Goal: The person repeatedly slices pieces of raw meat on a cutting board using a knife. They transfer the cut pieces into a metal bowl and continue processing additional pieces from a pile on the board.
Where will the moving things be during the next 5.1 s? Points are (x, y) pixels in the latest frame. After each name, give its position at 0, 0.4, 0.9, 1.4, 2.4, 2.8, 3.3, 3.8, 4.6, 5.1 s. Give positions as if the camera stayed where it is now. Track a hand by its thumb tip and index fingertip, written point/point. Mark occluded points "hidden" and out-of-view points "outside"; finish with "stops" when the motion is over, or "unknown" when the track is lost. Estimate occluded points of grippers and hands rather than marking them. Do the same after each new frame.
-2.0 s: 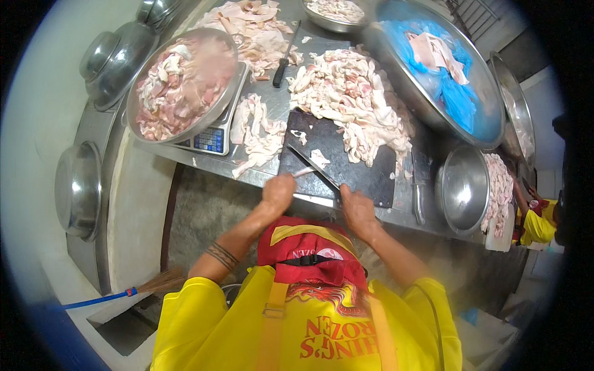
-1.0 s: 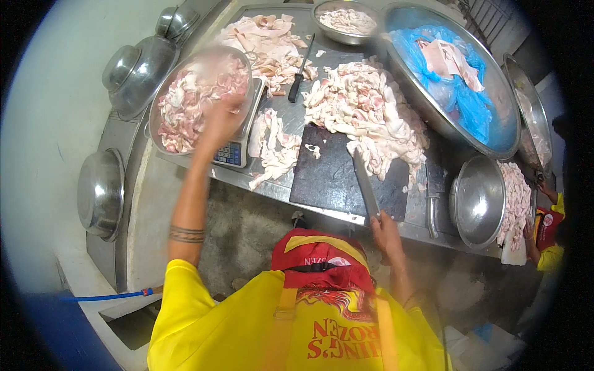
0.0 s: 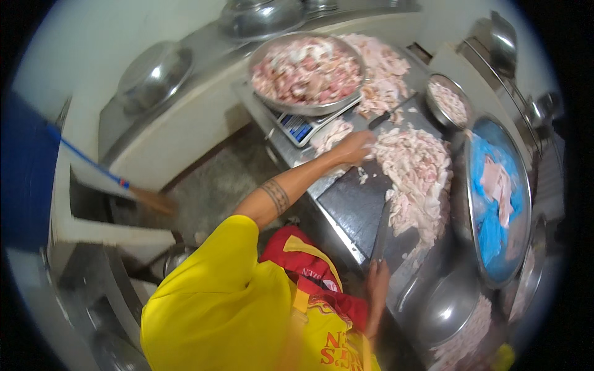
long kitchen knife: (381, 234) (387, 245) (392, 238) (397, 231) (361, 229) (354, 204) (353, 196) (371, 239) (359, 235) (358, 247)
ragged strip of fatty meat: hidden hidden (372, 184) (366, 194) (352, 192) (358, 190) (360, 190) (360, 192) (356, 192) (356, 196)
left hand: (370, 152)/(372, 140) (386, 179)/(377, 171) (361, 194)/(363, 192) (350, 194)/(347, 196) (339, 195)/(336, 194) (347, 199)/(341, 194) (347, 200)/(343, 198) (346, 186)/(353, 179) (348, 183)/(347, 180) (351, 184)/(355, 183)
right hand: (375, 261)/(378, 262) (382, 265)/(386, 264) (375, 254)/(382, 254) (389, 262)/(394, 261) (361, 247)/(360, 248) (356, 235)/(358, 237) (358, 229)/(359, 227) (369, 270)/(371, 272) (357, 272)/(359, 272) (350, 283)/(352, 285)

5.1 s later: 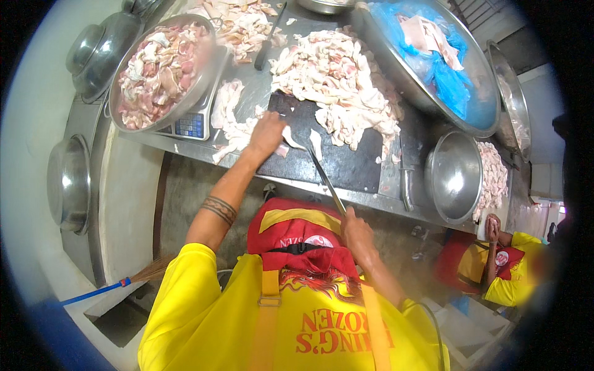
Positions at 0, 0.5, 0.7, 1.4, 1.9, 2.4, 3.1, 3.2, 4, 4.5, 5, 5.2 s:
long kitchen knife: (328, 183) (347, 145) (335, 151) (304, 157) (326, 164) (353, 151) (353, 145) (358, 144) (374, 140) hidden hidden hidden
ragged strip of fatty meat: (291, 138) (305, 130) (296, 135) (295, 135) (295, 135) hidden hidden hidden hidden hidden hidden hidden
small pink meat trimming: hidden hidden hidden (278, 145) (276, 151) (285, 162) hidden hidden hidden hidden hidden hidden
left hand: (278, 131)/(281, 127) (306, 139)/(292, 142) (293, 146)/(289, 151) (272, 147)/(269, 149) (301, 109)/(303, 95) (277, 176)/(279, 163) (245, 105)/(218, 90) (288, 120)/(276, 97) (337, 144)/(330, 120) (359, 125)/(356, 124) (359, 129)/(359, 121) (361, 141)/(358, 117)
right hand: (345, 220)/(348, 219) (354, 178)/(357, 181) (345, 185)/(349, 184) (334, 188)/(334, 181) (350, 190)/(353, 189) (368, 181)/(368, 181) (369, 178)/(367, 178) (373, 176)/(371, 175) (384, 173)/(384, 174) (394, 143)/(394, 143) (372, 116)/(378, 110) (369, 116)/(375, 115)

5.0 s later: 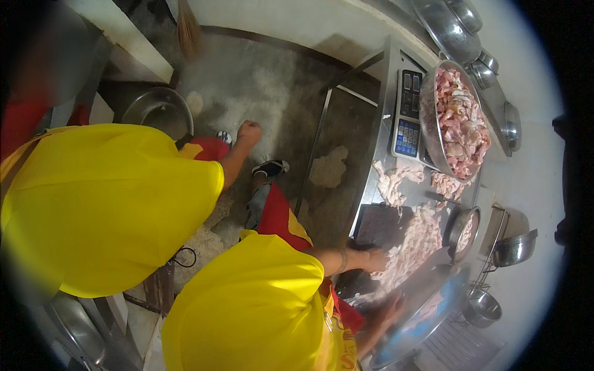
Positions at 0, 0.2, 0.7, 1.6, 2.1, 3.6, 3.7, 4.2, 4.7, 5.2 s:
long kitchen knife: hidden hidden (372, 311) (364, 267) (369, 262) (356, 264) (357, 261) (374, 268) (349, 272) (341, 273)
pink piece of raw meat: hidden hidden hidden hidden (415, 253) (422, 212) (441, 202) hidden hidden hidden
left hand: (372, 271)/(377, 270) (363, 274)/(382, 270) (373, 272)/(377, 270) (422, 262)/(425, 256) (413, 257)/(417, 253) (421, 215)/(424, 211) (442, 202)/(445, 199) (387, 188)/(391, 186) (411, 210)/(419, 208) (423, 220)/(428, 224)
right hand: (401, 292)/(400, 292) (402, 291)/(399, 292) (351, 319)/(344, 317) (346, 287)/(340, 288) (350, 282)/(345, 283) (336, 283)/(330, 282) (336, 282)/(330, 281) (355, 281)/(349, 284) (330, 284)/(322, 287) (320, 285)/(312, 285)

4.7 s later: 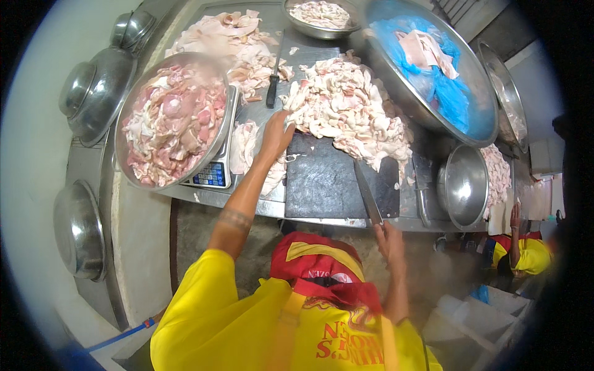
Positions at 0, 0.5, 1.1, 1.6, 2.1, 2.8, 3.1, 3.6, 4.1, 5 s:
long kitchen knife: (368, 197) (370, 205) (382, 190) (380, 192) (379, 192) (342, 195) (341, 199) (338, 193) (333, 194) (314, 185)
thick piece of fatty meat: hidden (306, 108) (320, 167) (354, 178) (338, 179) (333, 184) (330, 186) (333, 187) (338, 184) (329, 188)
left hand: (293, 126)/(289, 113) (303, 108)/(308, 96) (299, 168)/(297, 154) (349, 166)/(353, 155) (319, 175)/(322, 159) (324, 180)/(318, 176) (320, 185)/(314, 180) (321, 187)/(314, 183) (319, 191)/(313, 186) (309, 199)/(307, 200)
right hand: (377, 225)/(381, 228) (376, 235)/(378, 238) (386, 219)/(386, 220) (386, 220)/(386, 221) (385, 222)/(385, 223) (349, 222)/(345, 226) (349, 226)/(346, 231) (344, 222)/(341, 226) (342, 224)/(339, 228) (329, 213)/(331, 214)

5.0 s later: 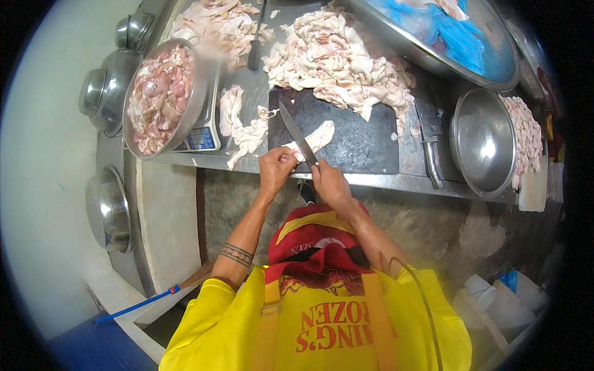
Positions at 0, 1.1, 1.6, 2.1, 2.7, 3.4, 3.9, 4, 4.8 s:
long kitchen knife: (300, 139) (330, 148) (318, 133) (323, 143) (335, 155) (329, 147) (345, 166) (344, 163) (336, 150)
thick piece of fatty meat: (314, 141) (345, 132) (341, 131) (338, 131) (342, 135) stops
left hand: (294, 154)/(294, 155) (318, 139)/(320, 141) (316, 136)/(314, 140) (316, 144)/(313, 145) (316, 143)/(311, 139) (323, 158)/(319, 155) (322, 161)/(318, 160) (320, 162)/(316, 160) (328, 149)/(316, 145)
right hand: (316, 169)/(323, 170) (348, 182)/(354, 182) (345, 170)/(346, 168) (348, 177)/(350, 174) (359, 190)/(362, 188) (357, 184)/(360, 180) (373, 202)/(375, 199) (372, 197)/(374, 194) (362, 184)/(365, 183)

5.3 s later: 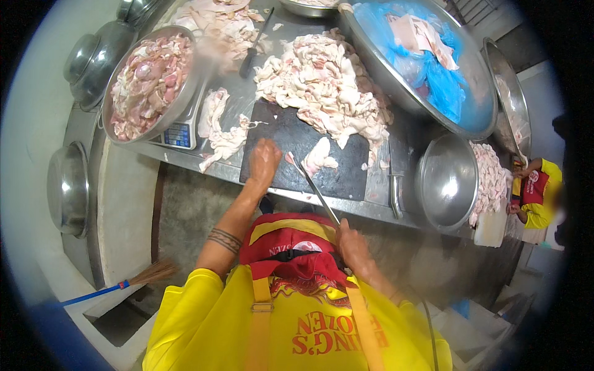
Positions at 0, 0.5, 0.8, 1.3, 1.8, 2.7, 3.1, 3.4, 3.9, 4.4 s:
long kitchen knife: (316, 192) (308, 188) (317, 174) (333, 149) (352, 158) (333, 188) (317, 174) (340, 174) (304, 176) (290, 151)
thick piece of fatty meat: (319, 157) (319, 157) (319, 157) (342, 132) hidden hidden hidden hidden hidden hidden
small pink meat trimming: (289, 159) (266, 160) (253, 160) hidden hidden hidden hidden hidden hidden hidden
short strip of fatty meat: hidden hidden hidden hidden hidden hidden (289, 75) (307, 145) (301, 154) (303, 153)
left hand: (280, 151)/(275, 148) (279, 174)/(276, 170) (248, 163)/(244, 159) (152, 100)/(156, 90) (203, 117)/(210, 107) (291, 73)/(292, 67) (292, 73)/(297, 64) (292, 142)/(292, 137) (288, 164)/(283, 161) (288, 165)/(284, 165)
right hand: (340, 231)/(343, 230) (321, 222)/(323, 217) (327, 210)/(327, 205) (350, 184)/(355, 185) (365, 188)/(372, 192) (340, 219)/(344, 225) (332, 206)/(337, 210) (342, 208)/(344, 211) (315, 215)/(319, 214) (306, 194)/(308, 190)

